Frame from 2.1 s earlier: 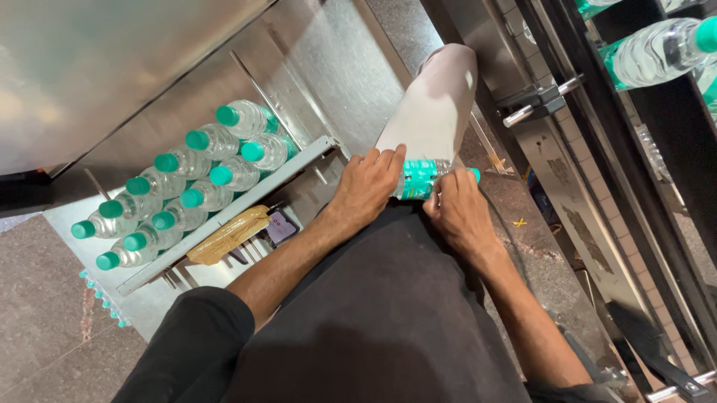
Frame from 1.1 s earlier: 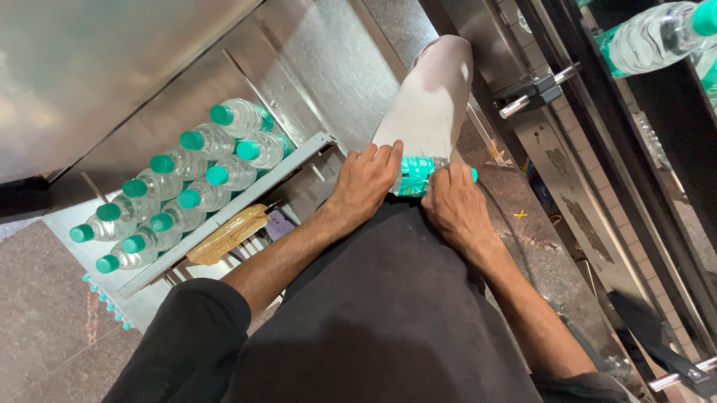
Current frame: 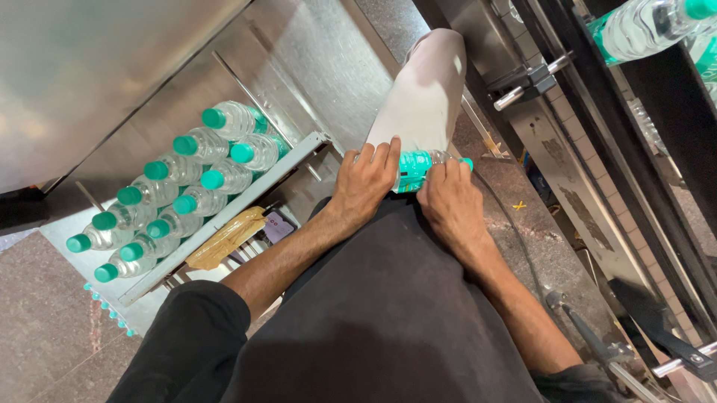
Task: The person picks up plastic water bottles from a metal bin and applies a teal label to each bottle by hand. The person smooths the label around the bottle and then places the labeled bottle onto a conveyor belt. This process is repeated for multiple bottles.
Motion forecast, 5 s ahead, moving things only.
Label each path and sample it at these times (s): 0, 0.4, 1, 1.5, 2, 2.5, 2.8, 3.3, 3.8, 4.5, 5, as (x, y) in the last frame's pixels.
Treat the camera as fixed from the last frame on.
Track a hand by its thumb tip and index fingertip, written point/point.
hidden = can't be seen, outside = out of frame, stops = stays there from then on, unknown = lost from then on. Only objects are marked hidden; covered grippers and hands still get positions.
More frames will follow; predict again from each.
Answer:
small water bottle with teal label: (419, 171) (419, 172) (421, 171) (427, 177) (423, 163) (417, 173) (413, 175) (414, 173) (415, 174) (415, 180) (406, 191)
left hand: (381, 168)/(394, 136) (380, 170)/(392, 145) (376, 176)/(392, 143) (398, 171)/(396, 155) (386, 172)/(389, 148) (385, 182)/(398, 144) (405, 203)/(415, 168) (397, 188)/(393, 179) (395, 191)/(396, 179) (403, 184)/(401, 178) (382, 187)/(379, 179)
right hand: (425, 184)/(437, 178) (424, 187)/(437, 180) (429, 182)/(433, 175) (436, 195)/(442, 187) (434, 198)/(437, 188) (434, 187)/(430, 178) (429, 194)/(430, 183) (423, 192)/(428, 184) (418, 199)/(430, 179) (428, 186)/(435, 180) (417, 200)/(423, 193)

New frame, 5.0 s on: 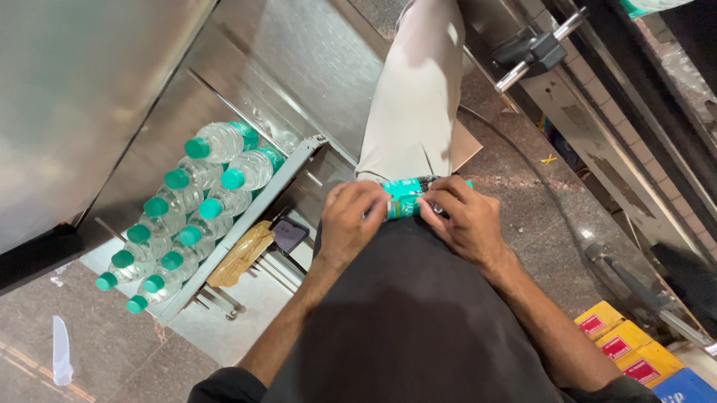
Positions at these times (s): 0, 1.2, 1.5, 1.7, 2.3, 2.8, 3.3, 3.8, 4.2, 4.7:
left hand: (383, 197)/(377, 189) (387, 206)/(385, 201) (389, 206)/(385, 203) (389, 205)/(383, 201) (389, 204)/(381, 193) (388, 209)/(384, 190) (385, 199)/(385, 188) (387, 197)/(384, 187) (387, 191)/(384, 184) (392, 184)/(390, 182)

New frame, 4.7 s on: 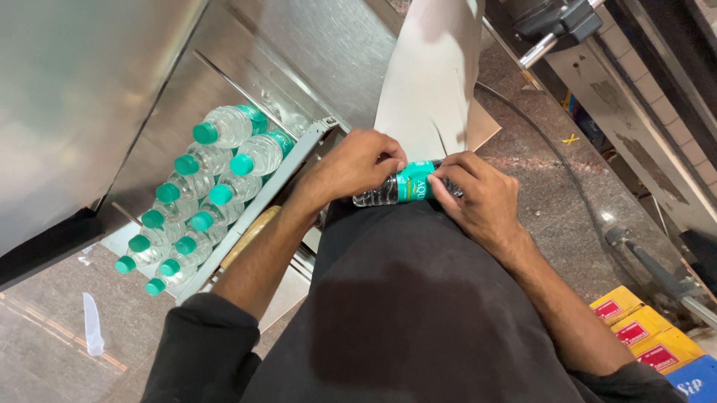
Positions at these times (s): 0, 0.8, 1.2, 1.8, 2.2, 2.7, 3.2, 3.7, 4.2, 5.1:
small water bottle with teal label: (414, 182) (422, 186) (426, 186) (425, 191) (426, 189) (428, 191) (427, 191) (426, 186) (586, 189) outside
left hand: (402, 164)/(400, 162) (416, 170)/(402, 167) (411, 154)/(400, 162) (417, 171)/(412, 168) (412, 190)/(411, 174) (414, 190)/(413, 175) (415, 193)/(412, 177) (399, 160)/(399, 172) (456, 134)/(494, 147) outside
right hand: (431, 180)/(439, 176) (435, 175)/(443, 168) (451, 157)/(459, 149) (438, 169)/(451, 160) (439, 170)/(452, 158) (439, 173)/(452, 159) (437, 173)/(451, 158) (472, 155)/(469, 152) outside/(693, 158) outside

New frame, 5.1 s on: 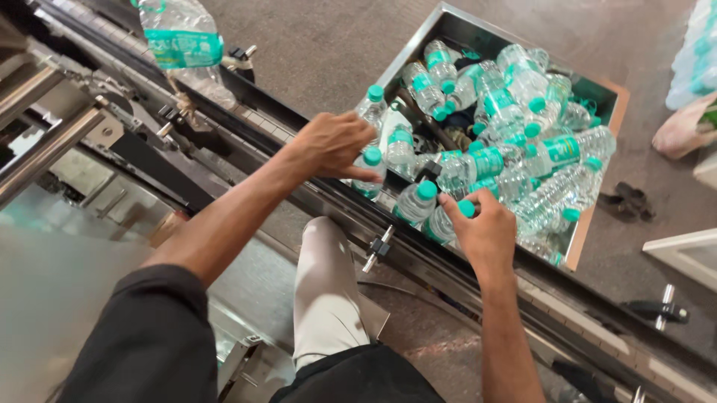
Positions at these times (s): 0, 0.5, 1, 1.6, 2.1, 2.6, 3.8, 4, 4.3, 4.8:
small water bottle with teal label: (448, 221) (392, 211) hidden hidden hidden hidden hidden hidden hidden hidden
small water bottle with teal label: (416, 203) (386, 206) hidden hidden hidden hidden hidden hidden hidden hidden
pair of teal-capped water bottles: (356, 168) (294, 154) outside hidden hidden hidden hidden hidden hidden hidden
clear bottle with teal label: (470, 168) (470, 168) (470, 168) (470, 168) (470, 168) (469, 180) (409, 146) stops
water bottle with loose teal label: hidden hidden hidden hidden hidden (432, 166) (432, 166) (432, 166) (435, 166) (479, 162)
left hand: (379, 182)/(355, 142) (308, 144)/(272, 118) outside (130, 364)/(109, 370) (224, 305)/(207, 288) (360, 332)/(354, 305) (385, 285)/(383, 257) (322, 288)/(319, 271) (323, 281)/(322, 268) (350, 293)/(351, 279)
right hand: (450, 203)/(473, 212) (403, 181)/(412, 160) unknown

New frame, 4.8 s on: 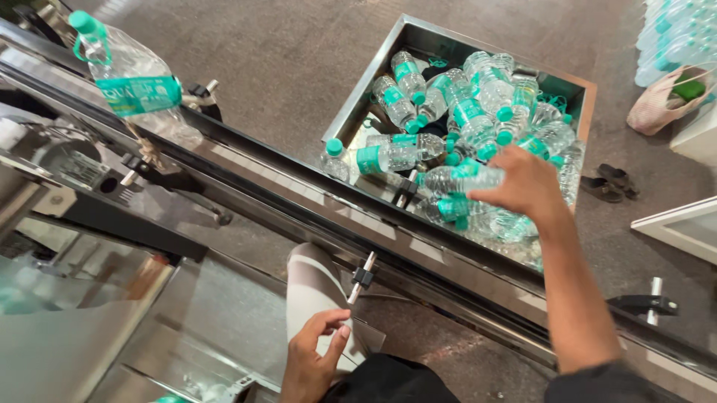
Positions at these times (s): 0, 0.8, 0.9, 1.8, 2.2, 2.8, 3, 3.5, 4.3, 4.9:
water bottle with loose teal label: (462, 178) (316, 350) (316, 352) (322, 363) (318, 373) (314, 366) (312, 367) (307, 372) (304, 381) (301, 378)
left hand: (348, 328)/(346, 313) (312, 361)/(339, 300) (317, 364)/(337, 298) (327, 402)/(317, 321) (322, 401)/(317, 334) (331, 387)/(310, 340) (331, 388)/(311, 339) (323, 396)/(309, 336) (305, 370)/(316, 364) (309, 380)/(307, 361)
right hand: (469, 200)/(491, 173) (354, 340)/(358, 304) (350, 347)/(359, 320) (351, 363)/(356, 358) (336, 376)/(340, 378) (329, 381)/(333, 375) (328, 387)/(332, 380) (338, 396)/(335, 387) (336, 384)/(328, 375) (338, 382)/(330, 374)

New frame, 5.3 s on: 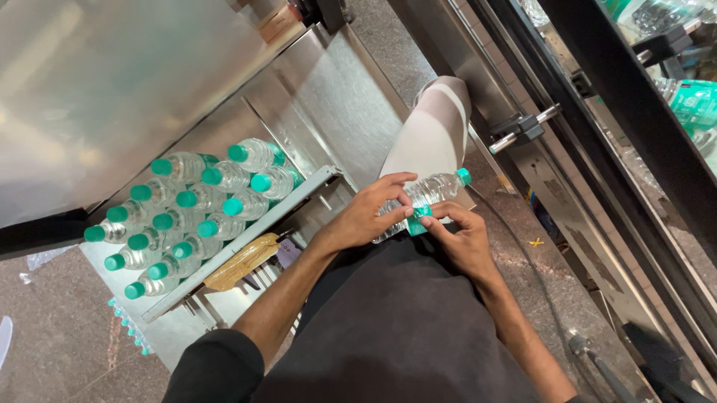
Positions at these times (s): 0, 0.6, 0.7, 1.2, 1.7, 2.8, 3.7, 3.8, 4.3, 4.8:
water bottle with loose teal label: (416, 204) (416, 206) (417, 206) (419, 208) (418, 206) (423, 197) (403, 220) stops
left hand: (409, 212)/(406, 211) (401, 205)/(402, 201) (401, 205)/(402, 200) (407, 208)/(406, 203) (424, 254)/(396, 179) (394, 222)/(409, 157) (389, 240)/(381, 194) (395, 229)/(390, 203) (395, 222)/(394, 216) (394, 215)/(388, 208)
right hand: (425, 221)/(425, 219) (419, 216)/(420, 203) (419, 213)/(417, 199) (421, 212)/(418, 212) (430, 217)/(429, 207) (439, 268)/(433, 261) (419, 220)/(413, 211) (420, 224)/(413, 216) (418, 226)/(415, 216) (416, 220)/(413, 210)

